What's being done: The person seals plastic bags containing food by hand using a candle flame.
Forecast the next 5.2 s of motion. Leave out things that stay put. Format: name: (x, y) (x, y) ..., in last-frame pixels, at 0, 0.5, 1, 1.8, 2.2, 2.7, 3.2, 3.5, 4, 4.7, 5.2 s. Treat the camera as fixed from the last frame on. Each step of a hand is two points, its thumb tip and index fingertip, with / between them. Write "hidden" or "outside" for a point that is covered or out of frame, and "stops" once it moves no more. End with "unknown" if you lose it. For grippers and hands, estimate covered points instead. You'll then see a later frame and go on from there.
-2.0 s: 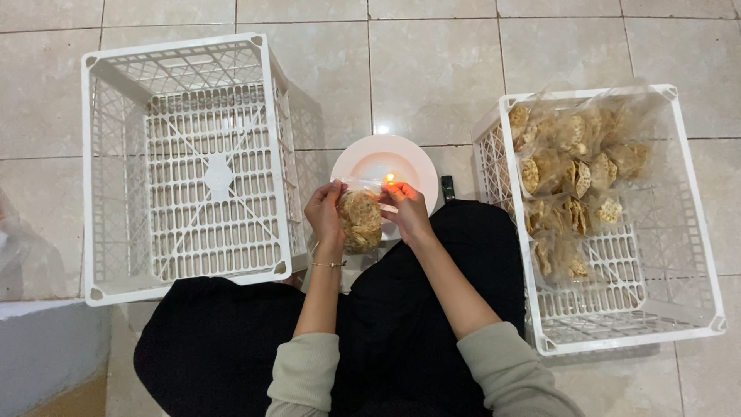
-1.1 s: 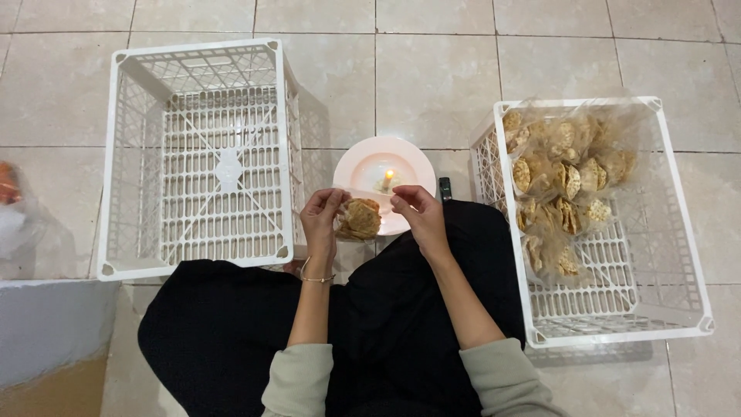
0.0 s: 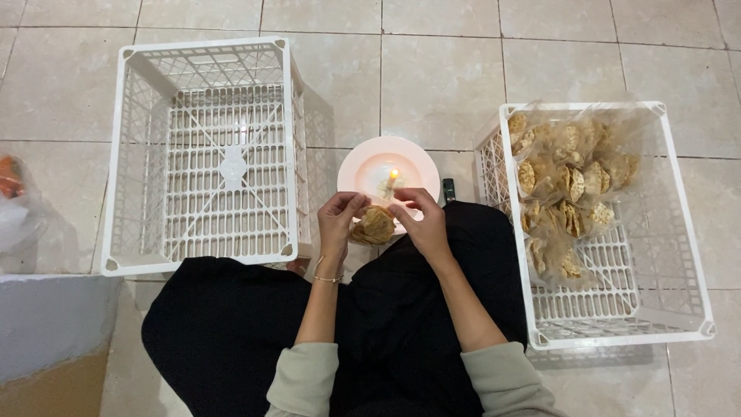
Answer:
clear plastic bag of round crackers: (374, 224) (377, 227) (380, 229) (381, 232) (384, 234) (384, 226) (367, 218) (355, 232) (211, 185) (280, 223) (278, 223)
left hand: (363, 195)/(363, 196) (372, 200)/(371, 200) (382, 204)/(380, 204) (386, 205)/(383, 205) (390, 210)/(389, 210) (386, 204)/(385, 204) (348, 194)/(333, 175) (347, 226)/(338, 203) (208, 208)/(196, 206) (278, 235)/(270, 240) (289, 222)/(264, 224)
right hand: (387, 205)/(392, 196) (383, 208)/(389, 190) (383, 207)/(385, 198) (385, 207)/(381, 206) (384, 206)/(382, 204) (392, 201)/(391, 189) (368, 222)/(375, 200) (357, 232)/(360, 210) (357, 233)/(352, 207) (356, 246)/(347, 224) (358, 250)/(350, 230)

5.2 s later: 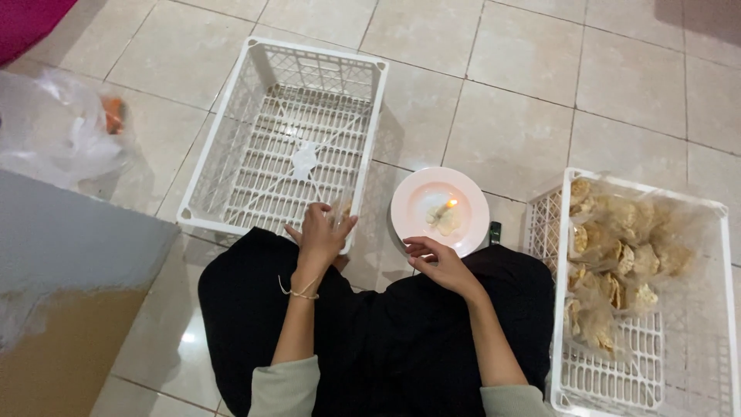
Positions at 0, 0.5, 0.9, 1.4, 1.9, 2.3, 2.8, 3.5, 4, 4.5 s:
clear plastic bag of round crackers: (600, 332) (600, 332) (600, 332) (604, 330) (670, 352) (500, 295) (418, 251) (416, 245) (416, 236) (419, 246)
left hand: (356, 217)/(331, 212) (457, 270)/(460, 270) (510, 303)/(515, 303) (556, 336)/(563, 336) (566, 316)/(576, 297) (503, 250)/(506, 251) (417, 220)/(414, 219) (408, 218)/(403, 219) (408, 216)/(403, 216) (411, 222)/(404, 225)
right hand: (408, 261)/(404, 241) (510, 252)/(506, 262) (645, 371)/(662, 363) (603, 350)/(599, 337) (723, 392)/(709, 368) (583, 274)/(564, 245) (443, 223)/(437, 218) (440, 231)/(441, 223) (451, 223)/(440, 220) (442, 234)/(446, 218)

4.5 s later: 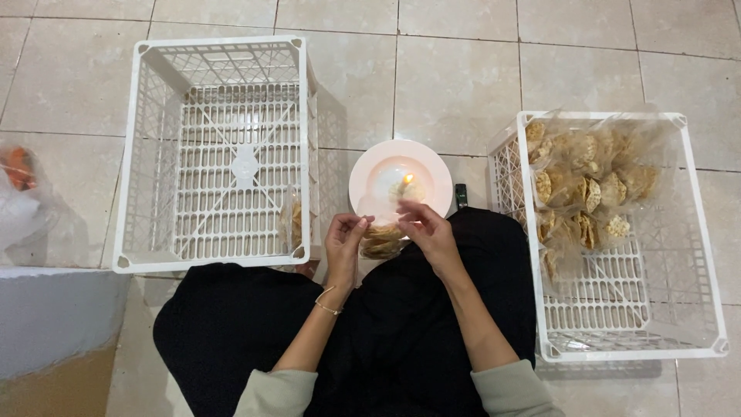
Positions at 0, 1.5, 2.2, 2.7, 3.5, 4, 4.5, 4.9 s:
left hand: (366, 217)/(360, 222) (367, 220)/(360, 206) (376, 230)/(375, 215) (374, 226)/(373, 223) (365, 219)/(376, 215) (384, 222)/(381, 223) (396, 226)/(393, 227) (393, 228)/(390, 229)
right hand: (401, 222)/(402, 202) (421, 217)/(409, 209) (409, 225)/(408, 210) (409, 223)/(410, 217) (402, 233)/(402, 220) (401, 227)/(397, 223) stops

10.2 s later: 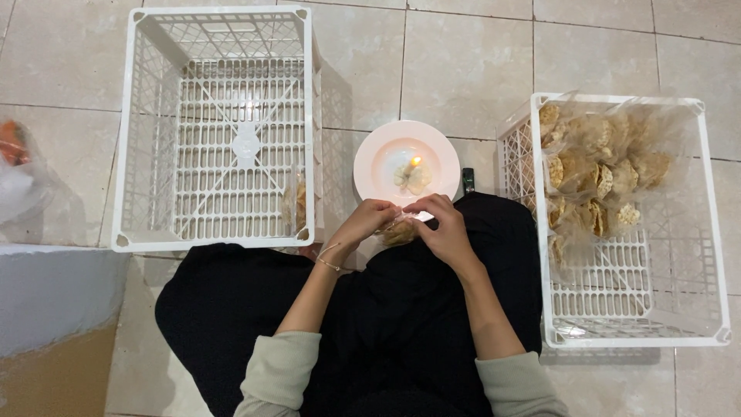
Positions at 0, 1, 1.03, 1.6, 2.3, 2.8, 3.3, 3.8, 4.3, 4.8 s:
clear plastic bag of round crackers: (398, 231) (407, 222) (407, 222) (404, 213) (399, 220) (400, 221) (399, 219) (397, 218) (389, 214) (387, 208)
left hand: (395, 214)/(398, 223) (404, 208)/(400, 209) (404, 207)/(399, 208) (398, 196)/(390, 181) (374, 182)/(377, 182) (376, 181)/(380, 188) (373, 180)/(380, 187) (375, 181)/(377, 180) (370, 172)/(370, 173) (365, 169)/(366, 170)
right hand: (407, 220)/(405, 210) (411, 208)/(411, 198) (411, 209)/(410, 198) (420, 194)/(418, 194) (426, 192)/(424, 192) (432, 189)/(428, 189) (433, 189)/(426, 189) (430, 185)/(423, 188) (420, 180)/(415, 182) (416, 175)/(410, 176)

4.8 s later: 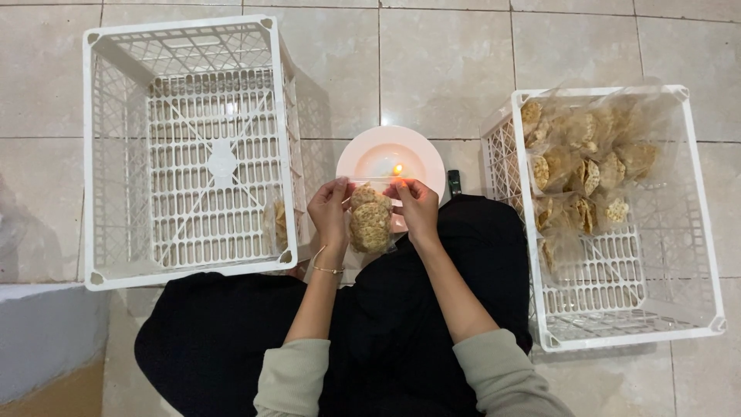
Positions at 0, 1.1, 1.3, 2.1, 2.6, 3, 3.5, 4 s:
clear plastic bag of round crackers: (369, 218) (371, 215) (372, 215) (377, 214) (380, 213) (383, 212) (385, 213) (389, 213)
left hand: (344, 179)/(345, 179) (346, 174)/(348, 178) (347, 173)/(349, 177) (354, 171)/(356, 176) (358, 169)/(360, 174) (362, 169)/(364, 174) (367, 167)/(368, 172) (373, 166)/(374, 171)
right hand: (396, 182)/(390, 183) (396, 177)/(391, 183) (397, 178)/(391, 181) (404, 178)/(396, 179) (408, 178)/(401, 179) (410, 179)/(405, 180) (413, 179)/(408, 179) (419, 178)/(414, 180)

